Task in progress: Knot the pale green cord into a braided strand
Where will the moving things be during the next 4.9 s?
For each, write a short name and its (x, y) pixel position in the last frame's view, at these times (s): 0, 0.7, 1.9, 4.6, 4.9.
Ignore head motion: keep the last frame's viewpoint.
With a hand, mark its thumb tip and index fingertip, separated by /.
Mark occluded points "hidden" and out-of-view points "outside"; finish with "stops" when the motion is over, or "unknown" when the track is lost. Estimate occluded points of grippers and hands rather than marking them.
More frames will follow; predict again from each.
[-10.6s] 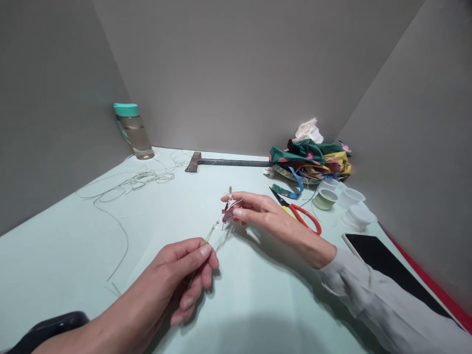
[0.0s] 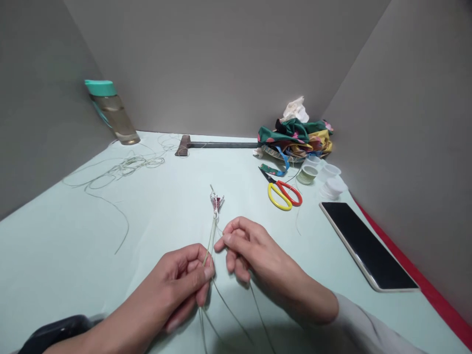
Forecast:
pale green braiding cord: (213, 239) (215, 237) (216, 241) (214, 229) (218, 227)
left hand: (226, 269)/(211, 286) (228, 260)/(216, 290) (218, 259)/(207, 271) unknown
right hand: (222, 234)/(224, 239) (212, 245)/(213, 250) (217, 242)/(223, 252) (216, 251)/(220, 253) (220, 242)/(224, 246)

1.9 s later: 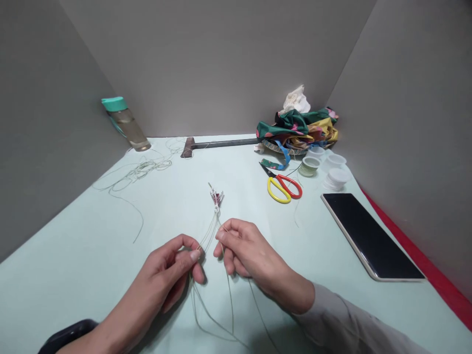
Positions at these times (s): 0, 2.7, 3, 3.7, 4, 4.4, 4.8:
pale green braiding cord: (213, 231) (214, 221) (217, 219) (212, 227) (212, 226) (214, 228) (221, 227)
right hand: (215, 232)/(219, 241) (215, 240)/(219, 242) (216, 232)/(220, 236) (210, 234)/(218, 234) (210, 231)/(215, 231) (209, 227)/(219, 235) (216, 231)/(226, 237)

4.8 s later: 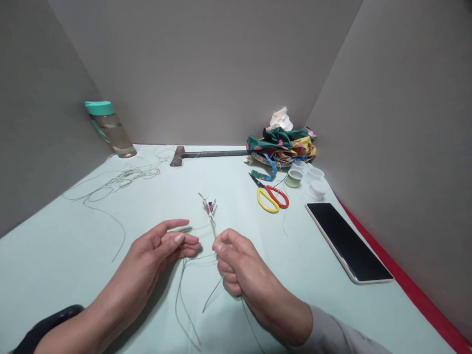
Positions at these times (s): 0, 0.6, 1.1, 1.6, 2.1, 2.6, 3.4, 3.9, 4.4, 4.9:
left hand: (191, 228)/(192, 225) (214, 220)/(202, 234) (216, 222)/(206, 237) (214, 223)/(206, 237) (213, 222)/(203, 240) (215, 227)/(206, 244) (216, 226)/(216, 228) (215, 225)/(216, 232) (212, 230)/(208, 242) (204, 225)/(198, 244)
right hand: (209, 243)/(220, 250) (212, 237)/(226, 249) (220, 240)/(226, 247) (221, 231)/(227, 245) (218, 242)/(207, 248) (216, 266)/(197, 253) unknown

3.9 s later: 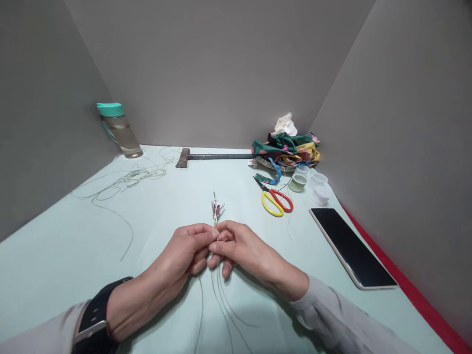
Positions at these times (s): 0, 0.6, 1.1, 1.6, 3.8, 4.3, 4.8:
left hand: (222, 227)/(222, 234) (219, 232)/(214, 245) (212, 227)/(206, 246) (213, 231)/(206, 247) (215, 232)/(211, 233) (225, 223)/(219, 233) (223, 220)/(214, 234)
right hand: (206, 245)/(209, 243) (221, 237)/(222, 245) (222, 237)/(224, 245) (222, 239)/(223, 245) (214, 229)/(215, 239) (221, 235)/(225, 244) (220, 233)/(229, 245)

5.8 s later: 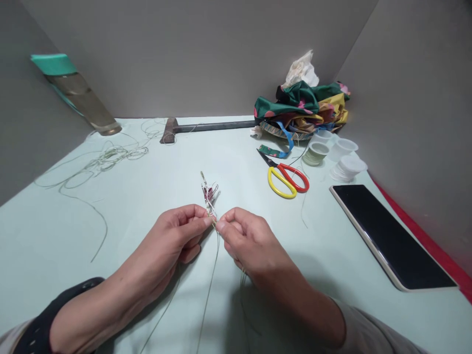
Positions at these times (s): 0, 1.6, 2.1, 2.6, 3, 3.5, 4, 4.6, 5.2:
pale green braiding cord: (214, 222) (210, 227) (210, 228) (212, 228) (208, 230) (206, 223) stops
left hand: (221, 218)/(204, 233) (216, 209)/(217, 205) (215, 209)/(217, 206) (217, 208)/(220, 206) (214, 207)/(217, 210) (210, 209)/(204, 226) stops
right hand: (218, 222)/(222, 235) (212, 250)/(202, 251) (221, 283)/(200, 269) unknown

